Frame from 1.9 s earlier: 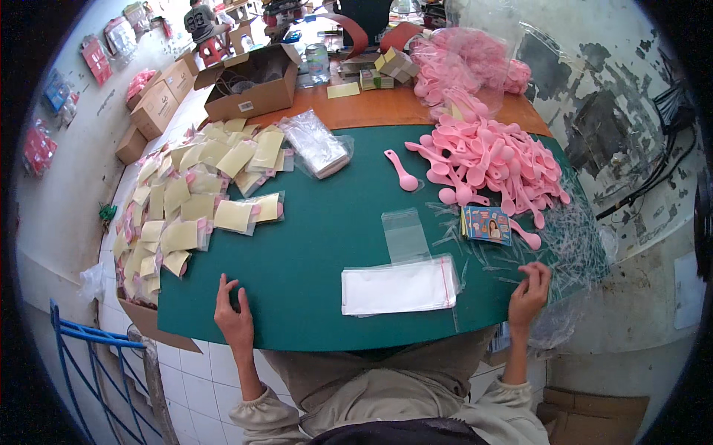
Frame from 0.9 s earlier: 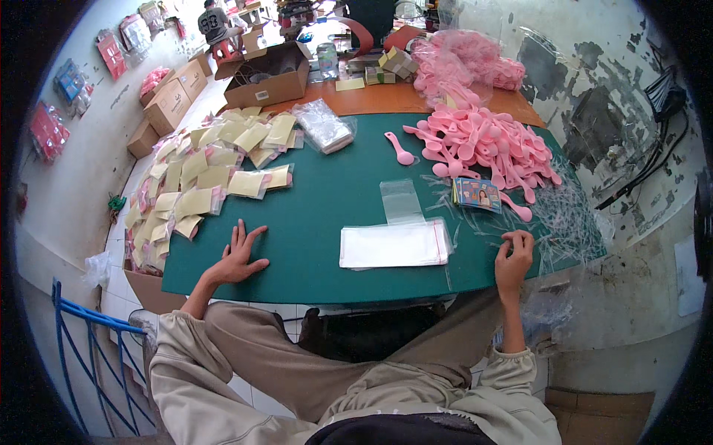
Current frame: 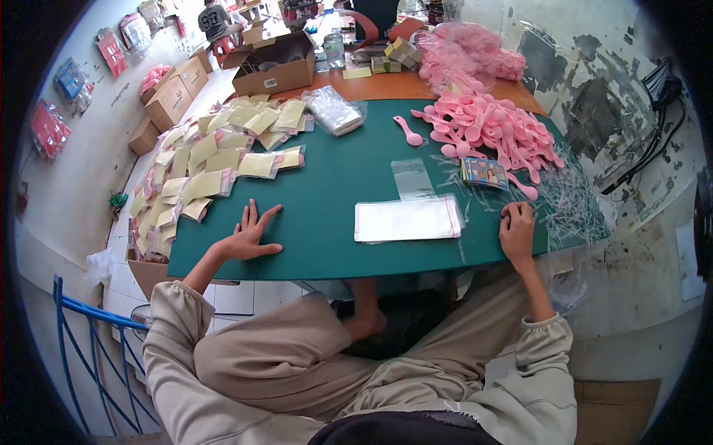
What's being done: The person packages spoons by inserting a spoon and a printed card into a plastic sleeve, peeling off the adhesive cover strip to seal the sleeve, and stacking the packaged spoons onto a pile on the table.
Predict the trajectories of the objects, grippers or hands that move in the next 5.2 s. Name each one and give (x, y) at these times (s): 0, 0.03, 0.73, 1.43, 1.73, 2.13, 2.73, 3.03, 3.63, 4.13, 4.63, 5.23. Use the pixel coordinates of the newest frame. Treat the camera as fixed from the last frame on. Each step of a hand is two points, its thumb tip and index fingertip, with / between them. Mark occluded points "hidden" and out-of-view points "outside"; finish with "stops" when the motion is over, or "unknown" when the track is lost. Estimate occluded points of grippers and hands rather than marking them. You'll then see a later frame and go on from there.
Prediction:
pink plastic spoon: (409, 132) (409, 132) (409, 132) (409, 132) (409, 132) (409, 132) (409, 132) (409, 132) (409, 132) (409, 132) (409, 129) (416, 147)
clear plastic sleeve: (412, 179) (412, 179) (412, 179) (412, 179) (412, 179) (412, 179) (412, 179) (412, 179) (412, 179) (412, 179) (412, 179) (391, 174)
right hand: (508, 216)/(507, 213) (508, 216)/(507, 212) (512, 218)/(513, 213) (444, 284)/(451, 277) (447, 280)/(457, 274) (434, 326)/(451, 323) (422, 324)/(427, 316) (422, 320)/(423, 313) (425, 310)/(426, 306) (428, 332)/(424, 332) (413, 141)/(416, 139) (420, 158)/(416, 134)

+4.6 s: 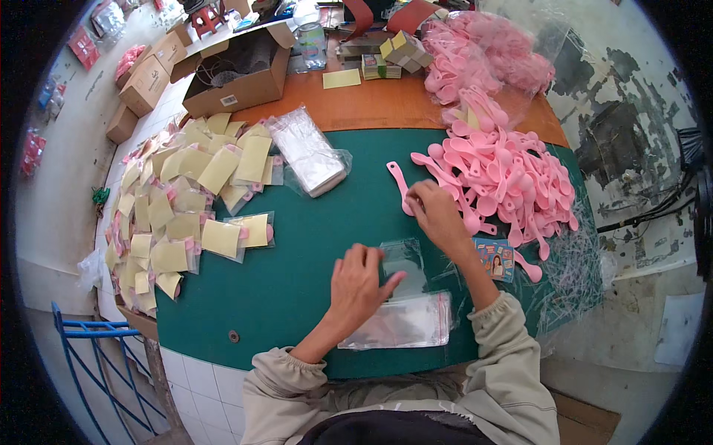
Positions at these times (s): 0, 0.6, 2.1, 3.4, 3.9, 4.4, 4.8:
pink plastic spoon: (402, 188) (409, 210) (394, 255) (348, 296) (352, 285) (351, 289) (353, 300)
clear plastic sleeve: (403, 267) (375, 263) (374, 261) (365, 274) (376, 264) (375, 273) (370, 292)
printed card with yellow back: (497, 260) (497, 260) (497, 260) (393, 271) (445, 211) (408, 257) (397, 283)
left hand: (398, 282)/(383, 263) (365, 246)/(365, 237) (369, 255)/(380, 256) (372, 258)/(381, 262) (369, 256)/(376, 262) (370, 258)/(377, 255) (382, 279)/(390, 267)
right hand: (405, 203)/(410, 198) (412, 221)/(411, 189) (411, 226)/(420, 218) (407, 240)/(403, 235) (458, 206)/(461, 204) (428, 240)/(432, 232) (409, 266)/(418, 256)

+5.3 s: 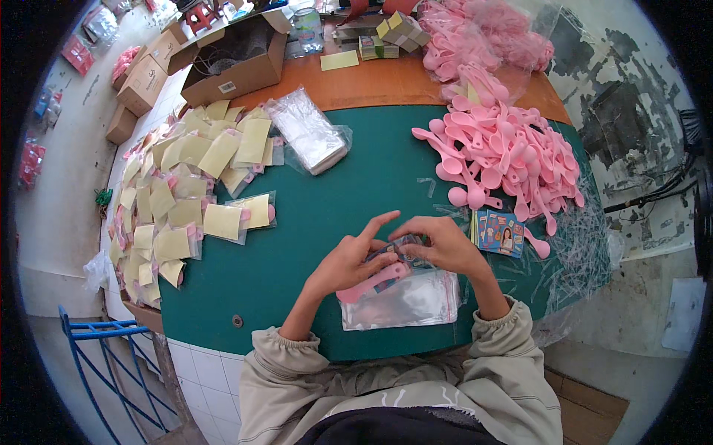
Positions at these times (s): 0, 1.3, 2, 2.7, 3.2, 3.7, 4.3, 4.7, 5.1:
pink plastic spoon: (371, 284) (397, 230) (397, 230) (390, 231) (389, 238) (390, 235) stops
clear plastic sleeve: (384, 273) (385, 219) (383, 218) (379, 220) (378, 215) (374, 215) stops
printed card with yellow back: (397, 254) (381, 199) (381, 202) (377, 205) (376, 205) (370, 208) stops
left hand: (393, 259)/(394, 221) (371, 250)/(364, 222) (376, 254)/(382, 238) (361, 239)/(375, 236) (372, 252)/(368, 244) (372, 251)/(365, 251) (370, 248)/(355, 240) (370, 247)/(369, 230) (369, 248)/(373, 228)
right hand: (401, 252)/(409, 242) (407, 235)/(411, 217) (390, 278)/(394, 269) (400, 254)/(397, 237) (401, 255)/(404, 246) (399, 235)/(403, 241) (396, 233)/(399, 223) (395, 234)/(392, 215) (394, 232)/(392, 213)

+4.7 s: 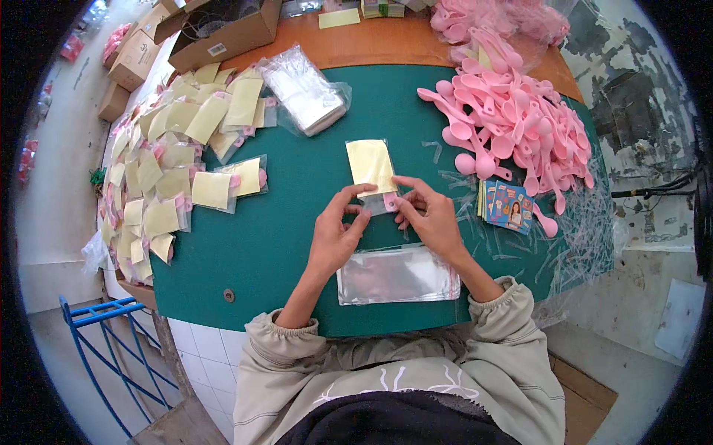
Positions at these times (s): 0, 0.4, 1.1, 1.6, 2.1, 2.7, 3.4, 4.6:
pink plastic spoon: (389, 200) (390, 198) (385, 199) (234, 198) stops
clear plastic sleeve: (372, 176) (372, 175) (370, 178) (216, 190) stops
printed card with yellow back: (370, 166) (370, 166) (368, 169) (211, 184) stops
pink plastic spoon: hidden hidden hidden hidden hidden (434, 210) (435, 159) (393, 208)
clear plastic sleeve: hidden hidden hidden hidden (407, 261) (406, 244) (385, 201) (396, 203)
left hand: (369, 215)/(368, 196) (368, 215)/(372, 193) (364, 201)/(362, 174) (348, 224)/(343, 208) (417, 246)/(414, 237) (404, 228)/(398, 220) (376, 183)/(372, 170) (395, 186)/(406, 198)
right hand: (397, 201)/(394, 180) (395, 198)/(393, 178) (393, 202)/(385, 185) (516, 186)/(514, 177) (458, 132)/(463, 123) (443, 215)/(433, 183) (446, 165)/(447, 158) (431, 181)/(423, 171)

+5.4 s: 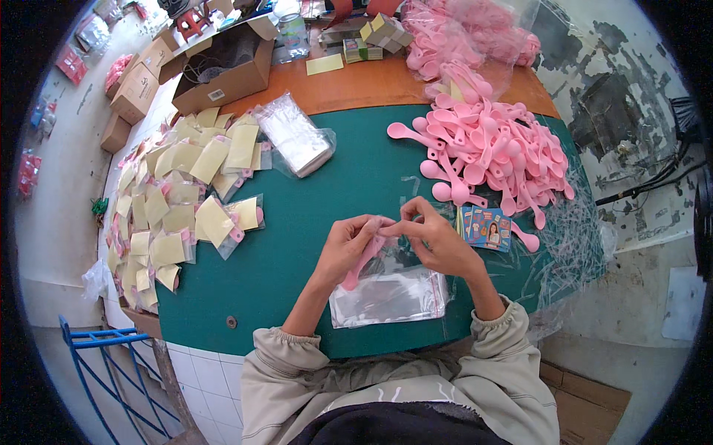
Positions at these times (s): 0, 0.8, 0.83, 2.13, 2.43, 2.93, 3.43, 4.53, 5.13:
pink plastic spoon: (363, 260) (366, 262) (365, 263) (384, 249) (387, 243) (389, 224) hidden (384, 221) (388, 225)
clear plastic sleeve: (373, 250) (387, 238) (387, 239) (392, 239) (392, 235) (374, 216) (375, 209) stops
printed card with yellow back: (490, 229) (501, 219) (492, 217) (396, 232) (389, 229) (366, 199) stops
left hand: (377, 220)/(390, 225) (382, 228)/(393, 232) (383, 228)/(393, 232) (370, 257)/(373, 222) (357, 246)/(362, 214) (369, 224)/(376, 219) (357, 237)/(351, 217) (358, 237)/(362, 218) (354, 236)/(360, 233)
right hand: (414, 237)/(389, 229) (511, 216)/(521, 204) (504, 212)/(512, 198) (406, 235)/(408, 220) (411, 230)/(420, 222) (395, 230)/(397, 202) (373, 256)/(374, 241) (429, 210)/(430, 204) (398, 236)/(397, 226)

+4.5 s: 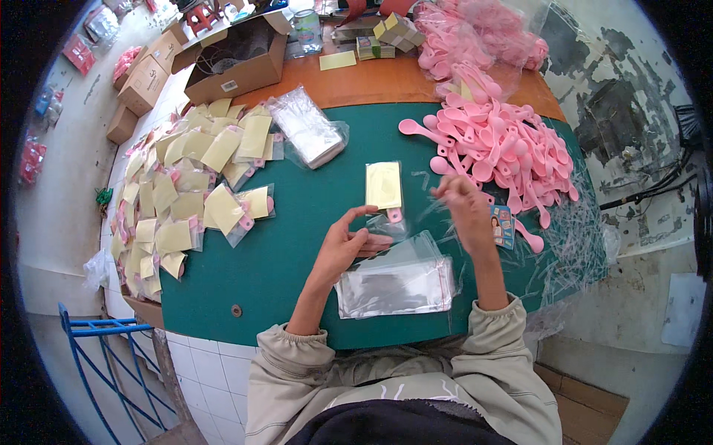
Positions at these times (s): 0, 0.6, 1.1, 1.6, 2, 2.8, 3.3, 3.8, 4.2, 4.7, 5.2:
pink plastic spoon: (393, 214) (397, 218) (398, 218) (399, 220) (315, 181) (271, 178) stops
clear plastic sleeve: (385, 200) (384, 201) (382, 198) (382, 199) (289, 175) (249, 180) stops
printed card with yellow back: (383, 185) (382, 189) (380, 192) (380, 193) (284, 172) (244, 180) stops
pink plastic spoon: hidden hidden hidden hidden hidden (439, 204) (424, 210) (401, 230) (370, 268) stops
clear plastic sleeve: hidden hidden hidden hidden (401, 255) (401, 243) (386, 231) (394, 238) (383, 252) (391, 240) (391, 240)
clear plastic sleeve: hidden hidden hidden hidden hidden hidden (378, 225) (368, 206) stops
left hand: (367, 230)/(371, 211) (363, 228)/(369, 225) (373, 234)/(366, 230) (375, 225)/(366, 217) (316, 206)/(299, 185) (392, 239)/(388, 231) (376, 226)/(376, 220) (387, 229)/(391, 221) (388, 226)/(402, 239) (383, 220)/(399, 228) (385, 222)/(399, 230)
right hand: (439, 205)/(440, 199) (407, 229)/(406, 219) (403, 216)/(408, 218) (402, 217)/(408, 207) (444, 170)/(446, 159) (455, 181)/(450, 178) (441, 192)/(446, 184) (416, 208)/(430, 197) (417, 232)/(404, 234) (511, 220)/(522, 213) (517, 221)/(525, 219)

